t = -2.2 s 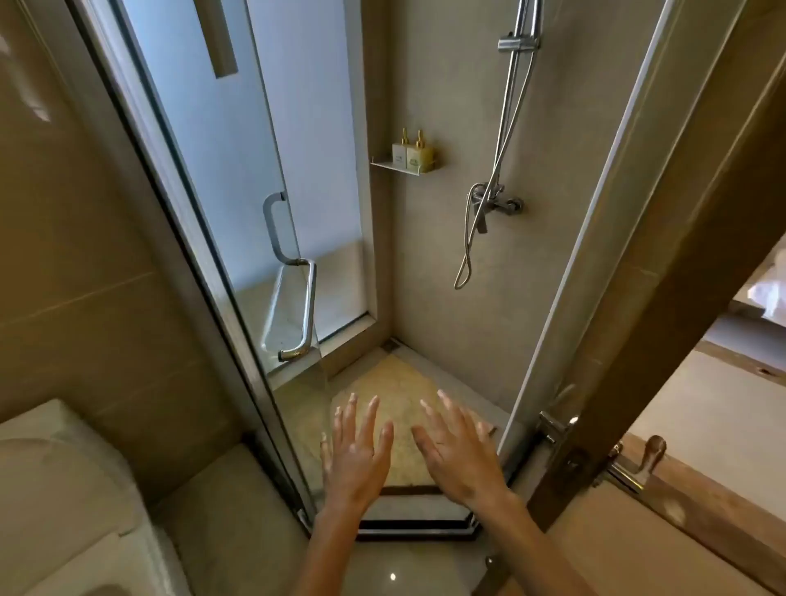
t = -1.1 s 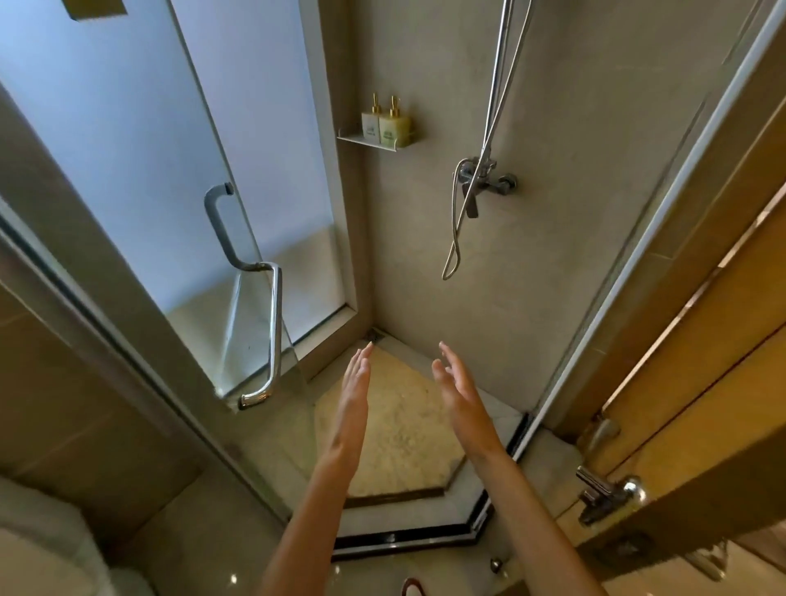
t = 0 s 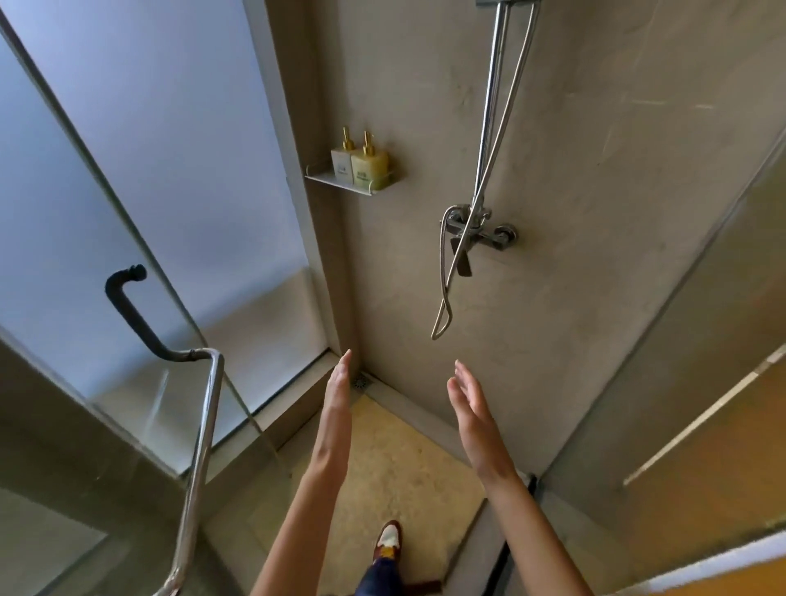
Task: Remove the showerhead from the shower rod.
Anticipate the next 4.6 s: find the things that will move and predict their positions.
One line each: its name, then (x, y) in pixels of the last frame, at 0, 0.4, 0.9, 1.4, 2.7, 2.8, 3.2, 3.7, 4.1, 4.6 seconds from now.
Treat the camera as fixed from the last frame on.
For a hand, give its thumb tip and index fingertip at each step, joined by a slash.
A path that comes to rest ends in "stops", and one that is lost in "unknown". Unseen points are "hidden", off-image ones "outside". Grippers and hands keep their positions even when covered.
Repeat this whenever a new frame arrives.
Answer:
chrome handheld showerhead: outside outside outside outside outside outside outside outside (545, 32) (500, 97)
flexible metal shower hose: (463, 240) (463, 240) (463, 240) (463, 240) (497, 189) (499, 189) (512, 196) (497, 242) (471, 270) (464, 286)
left hand: (341, 372)/(350, 349) (380, 262)/(389, 253) (425, 164)/(443, 166) (498, 83)/(497, 72) (527, 40)/(534, 38) (530, 38)/(538, 38) (546, 50)/(554, 53) (522, 129)/(527, 130) (492, 157)/(498, 155) (508, 119)/(504, 140)
right hand: (451, 378)/(453, 356) (447, 265)/(451, 262) (496, 173)/(500, 168) (581, 3)/(573, 13) outside outside outside (548, 8)/(545, 20) (524, 88)/(517, 97) (492, 133)/(482, 131)

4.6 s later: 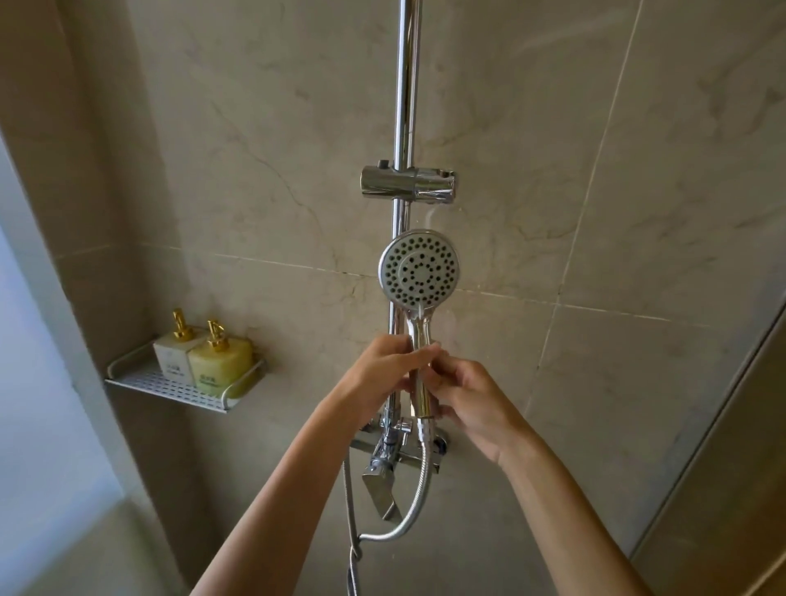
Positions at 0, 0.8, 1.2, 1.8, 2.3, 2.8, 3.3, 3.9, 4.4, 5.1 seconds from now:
chrome handheld showerhead: (419, 312) (410, 316) (393, 321) (389, 318) (393, 322) (395, 323) (387, 323) stops
flexible metal shower hose: (391, 536) (385, 549) (388, 559) (378, 557) (372, 588) (372, 573) outside outside outside outside
left hand: (439, 348)/(434, 366) (425, 354)/(431, 355) (407, 372)/(410, 357) (404, 369)/(416, 354) (405, 373)/(415, 358) stops
right hand: (418, 366)/(402, 363) (412, 434)/(383, 438) (397, 441)/(388, 444) (414, 437)/(388, 438) (398, 445)/(411, 442) (416, 449)/(400, 453) (407, 445)/(412, 438) (404, 458)/(416, 452) (421, 437)/(397, 442) (434, 429)/(424, 439)

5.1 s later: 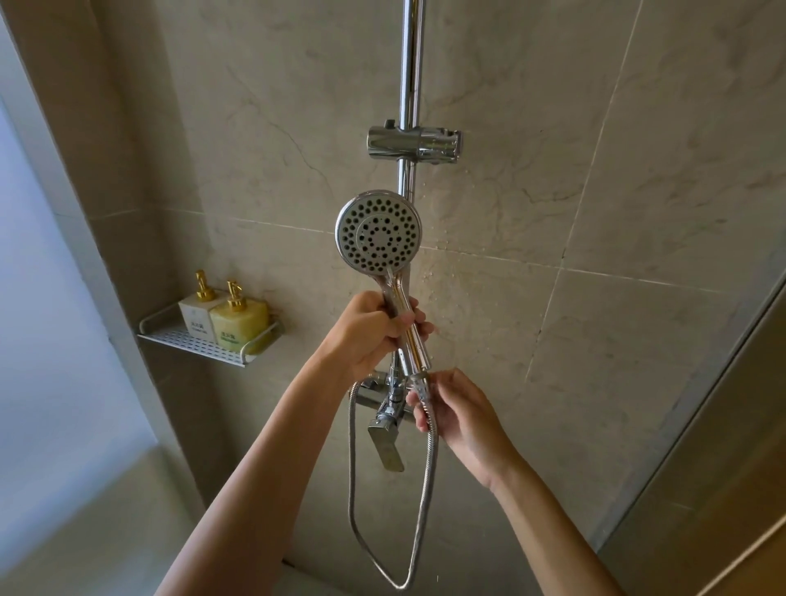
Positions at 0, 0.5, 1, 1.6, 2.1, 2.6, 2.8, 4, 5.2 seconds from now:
chrome handheld showerhead: (389, 275) (390, 281) (388, 281) (342, 300) (317, 299) (341, 288) (347, 274) (365, 251) (374, 257)
flexible metal shower hose: (402, 585) (413, 584) (413, 581) (416, 584) (389, 560) (358, 555) (387, 507) (420, 366) (421, 374)
left hand: (411, 325)/(418, 312) (412, 330)/(419, 317) (410, 327)/(414, 314) (366, 345)/(373, 329) (336, 344)/(343, 329) (350, 331)/(359, 321) (354, 318)/(364, 307) (371, 291)/(381, 280) (384, 298)/(393, 285)
right hand: (430, 378)/(421, 387) (420, 390)/(411, 395) (420, 393)/(438, 393) (407, 418)/(408, 395) (394, 398)/(384, 376) (417, 329)/(419, 316) (427, 277)/(435, 265) (454, 87)/(447, 77) (479, 173)/(486, 155)

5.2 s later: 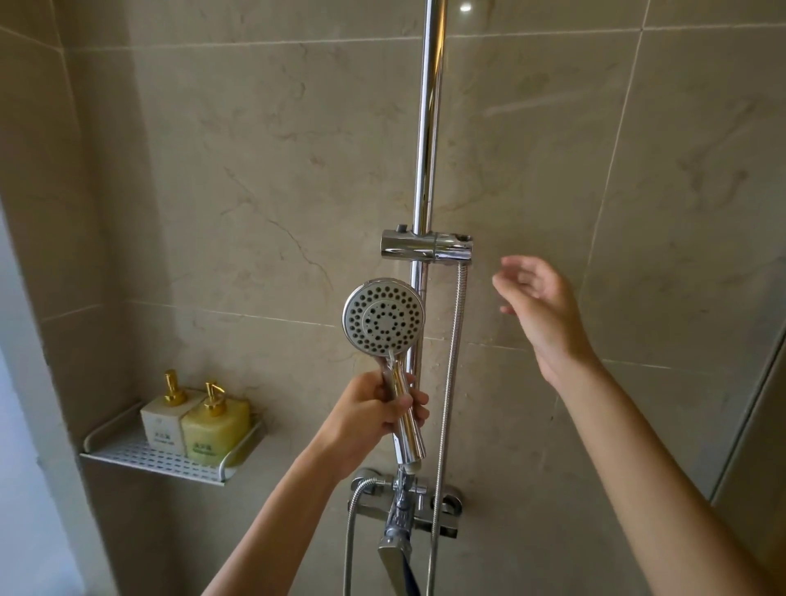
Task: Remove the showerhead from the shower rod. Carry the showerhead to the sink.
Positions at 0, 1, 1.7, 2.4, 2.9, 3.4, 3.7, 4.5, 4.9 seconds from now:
chrome handheld showerhead: (391, 359) (466, 387) (543, 466) outside outside hidden hidden hidden hidden
left hand: (405, 404)/(412, 388) (472, 454)/(477, 457) (552, 536)/(552, 550) outside unknown
right hand: (495, 276)/(500, 259) (452, 400)/(453, 391) (526, 491)/(530, 468) outside outside unknown

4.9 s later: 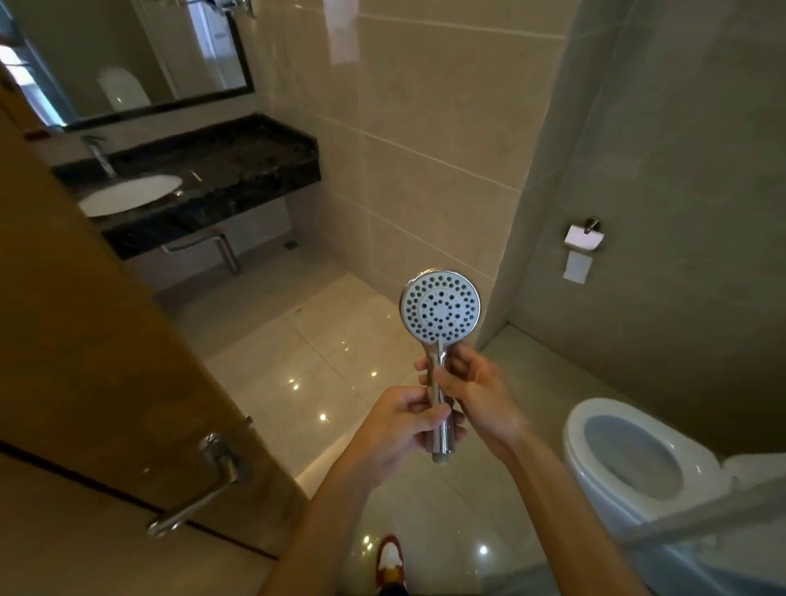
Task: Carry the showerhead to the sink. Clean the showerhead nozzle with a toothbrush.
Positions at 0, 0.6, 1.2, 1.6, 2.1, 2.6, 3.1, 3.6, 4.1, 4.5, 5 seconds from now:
chrome handheld showerhead: (438, 349) (418, 242) (406, 195) (338, 178) (244, 153) (180, 141) (126, 121) (92, 125) (84, 147) (109, 177) (125, 199)
left hand: (452, 408)/(458, 404) (425, 285)/(431, 290) (417, 223)/(420, 226) (356, 204)/(359, 208) (261, 173)/(266, 174) (200, 159)/(205, 163) (146, 133)/(151, 139) (112, 141)/(116, 143) (100, 159)/(104, 159) (120, 183)/(121, 182) (135, 204)/(135, 201)
right hand: (435, 367)/(424, 351) (415, 258)/(407, 243) (405, 206)/(399, 197) (340, 187)/(334, 178) (247, 163)/(240, 155) (184, 149)/(177, 143) (131, 127)/(122, 121) (95, 129)/(87, 125) (83, 147)/(77, 145) (106, 165)/(108, 167) (178, 171)/(184, 171)

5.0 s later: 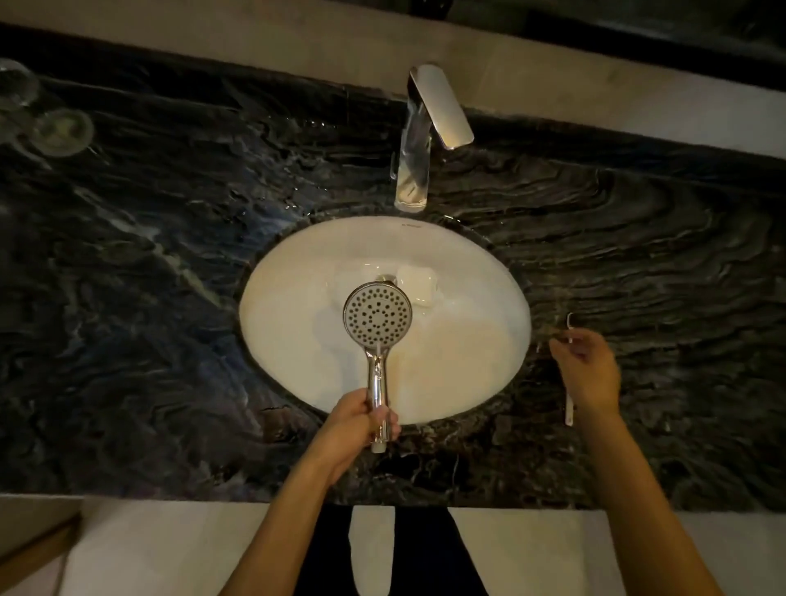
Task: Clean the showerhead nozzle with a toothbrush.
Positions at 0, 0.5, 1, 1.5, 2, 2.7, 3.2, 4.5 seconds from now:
white toothbrush: (569, 375) (559, 374) (437, 340) (403, 338) (391, 334) (388, 323) (394, 311) (396, 325)
right hand: (549, 342)/(562, 341) (548, 352)/(558, 380) (428, 344)/(441, 355) (402, 338)/(403, 350) (391, 328)/(395, 353) (385, 318)/(397, 343) (393, 305)/(407, 328) (396, 322)/(406, 348)

